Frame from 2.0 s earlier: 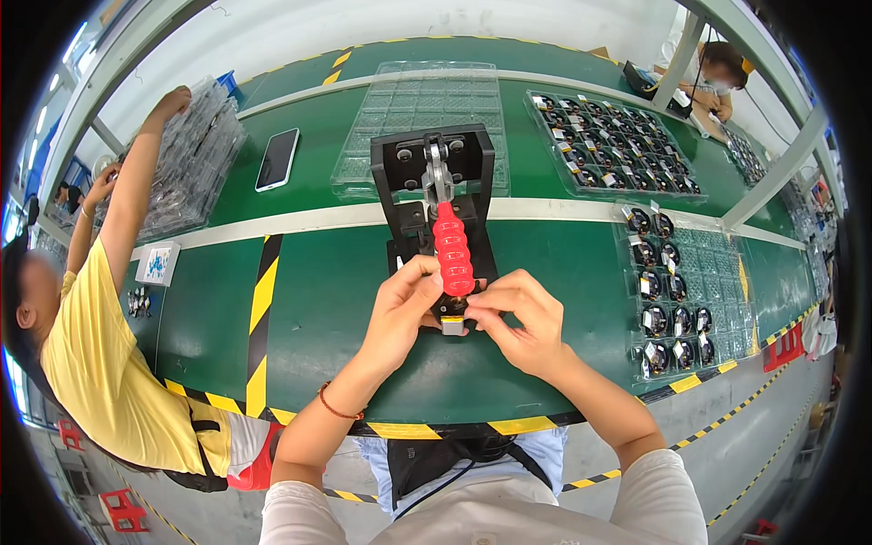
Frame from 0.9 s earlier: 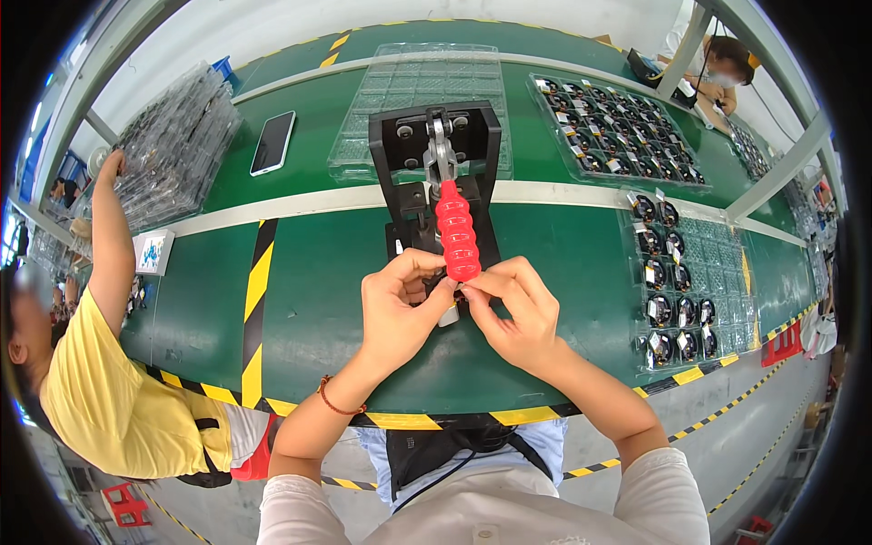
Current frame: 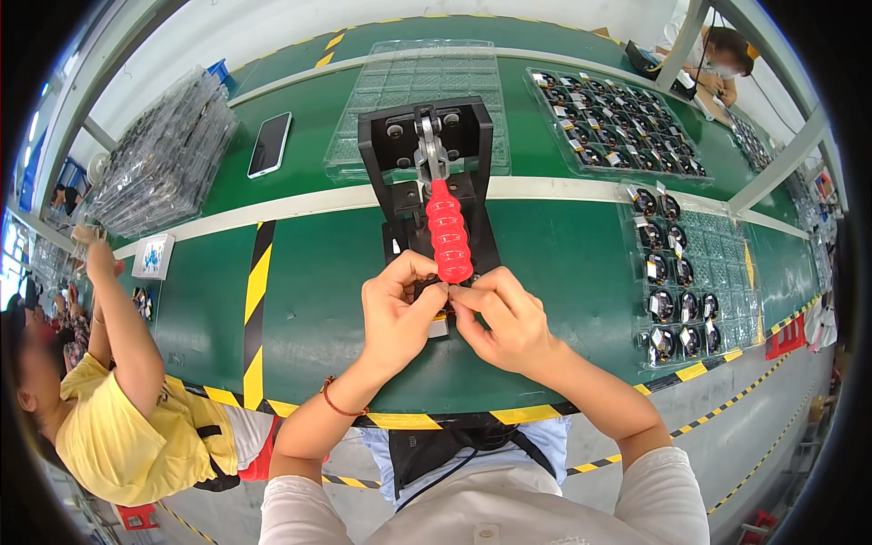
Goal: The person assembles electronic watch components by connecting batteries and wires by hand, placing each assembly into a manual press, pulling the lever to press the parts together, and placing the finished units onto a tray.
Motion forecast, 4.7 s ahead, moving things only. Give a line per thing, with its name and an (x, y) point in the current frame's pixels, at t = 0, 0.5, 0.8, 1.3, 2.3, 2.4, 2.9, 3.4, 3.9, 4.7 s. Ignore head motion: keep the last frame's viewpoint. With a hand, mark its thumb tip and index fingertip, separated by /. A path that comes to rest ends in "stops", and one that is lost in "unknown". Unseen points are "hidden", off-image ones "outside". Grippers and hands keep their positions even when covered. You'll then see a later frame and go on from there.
red press lever handle: (448, 234) (448, 234) (444, 229) (411, 32) (403, 62) (403, 62) (403, 62) (399, 54) (442, 244) (465, 225)
round black watch assembly: hidden hidden (441, 289) (441, 289) (679, 250) (710, 261) (708, 268) (706, 279) stops
round black watch assembly: (439, 296) (449, 297) (332, 313) (384, 272) (410, 302) (417, 287) (429, 284) (443, 282) (436, 293) (447, 291)
left hand: (445, 280)/(446, 273) (451, 288)/(453, 265) (344, 309)/(348, 274) (384, 266)/(370, 250) (400, 329)/(407, 295) (411, 315)/(419, 280) (438, 303)/(435, 275) (441, 306)/(445, 284) (439, 308)/(435, 293) outside/(703, 516)
right hand: (464, 299)/(458, 289) (476, 291)/(477, 278) (465, 244)/(445, 213) (338, 42)/(410, 81) (667, 270)/(678, 235) (701, 281)/(711, 250) (690, 229)/(693, 189) (390, 56)/(394, 47) (445, 254)/(423, 258) (505, 244)/(515, 198)

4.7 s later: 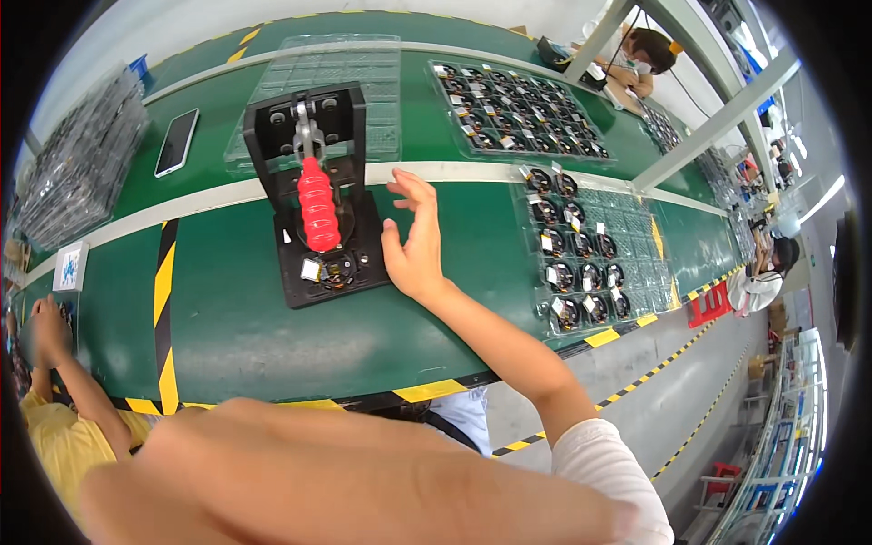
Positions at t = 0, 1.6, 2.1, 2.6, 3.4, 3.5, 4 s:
left hand: (563, 528)/(610, 451) outside unknown
right hand: (394, 223)/(401, 176) (403, 229)/(391, 207) unknown

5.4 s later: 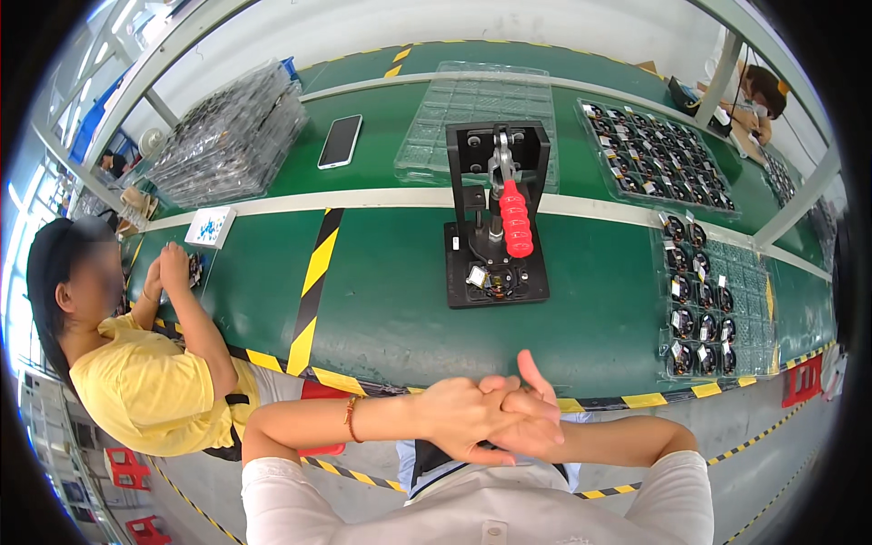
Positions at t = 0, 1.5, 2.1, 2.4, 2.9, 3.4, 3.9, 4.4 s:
round black watch assembly: hidden hidden hidden hidden hidden hidden (332, 275) (396, 305)
left hand: (508, 459)/(537, 404) (367, 208)/(382, 192) (377, 212)/(388, 200) (378, 211)/(389, 200) (382, 213)/(394, 203) (337, 223)/(348, 217) (324, 267)/(311, 260) (398, 297)/(390, 284)
right hand: (526, 348)/(506, 389) (625, 294)/(579, 287) (589, 239)/(562, 217) (581, 240)/(556, 221) (578, 234)/(557, 226) (629, 326)/(618, 315) (580, 351)/(567, 339) (519, 310)/(509, 294)

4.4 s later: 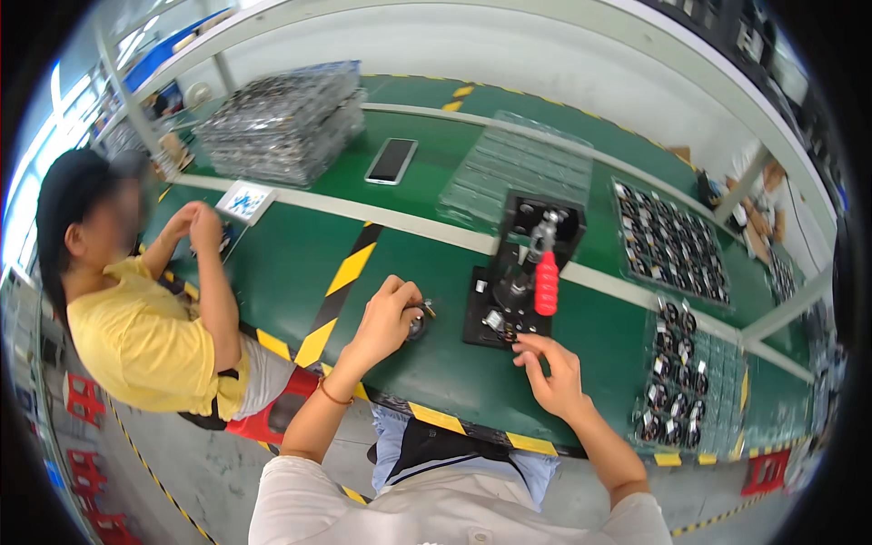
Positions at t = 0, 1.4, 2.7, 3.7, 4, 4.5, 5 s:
red press lever handle: (546, 283) (546, 283) (546, 283) (546, 283) (546, 283) (540, 292) (552, 118)
round black watch assembly: (416, 323) (516, 345) (513, 347) (514, 348) (523, 344) (460, 289) (462, 314)
left hand: (419, 316)/(416, 303) (516, 336)/(526, 322) (517, 343)/(521, 329) (517, 345)/(528, 322) (520, 345)/(531, 319) (456, 287)/(455, 270) (459, 306)/(450, 293)
right hand: (526, 353)/(521, 337) (521, 354)/(538, 346) (524, 349)/(533, 341) (523, 353)/(532, 344) (545, 343)/(557, 328) (505, 277)/(539, 263) (518, 116)/(540, 144)

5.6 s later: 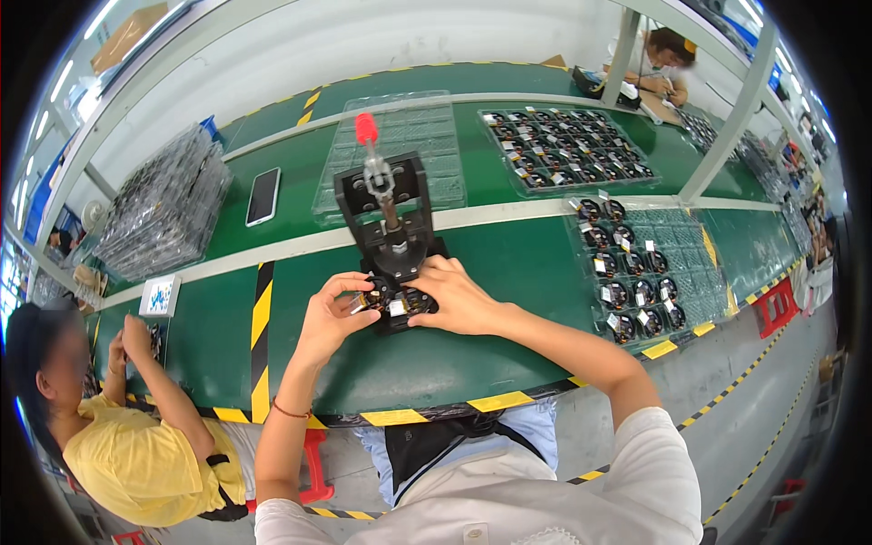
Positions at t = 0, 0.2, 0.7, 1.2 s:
round black watch assembly: (417, 302) (441, 300) (649, 228) hidden
round black watch assembly: (362, 304) (367, 306) (394, 309) (398, 309)
left hand: (371, 318)/(368, 289) (376, 319)/(370, 296) (402, 323)/(400, 299) (408, 320)/(406, 298)
right hand: (416, 325)/(409, 286) (436, 320)/(429, 280) (647, 244)/(641, 218) (555, 171)/(545, 150)

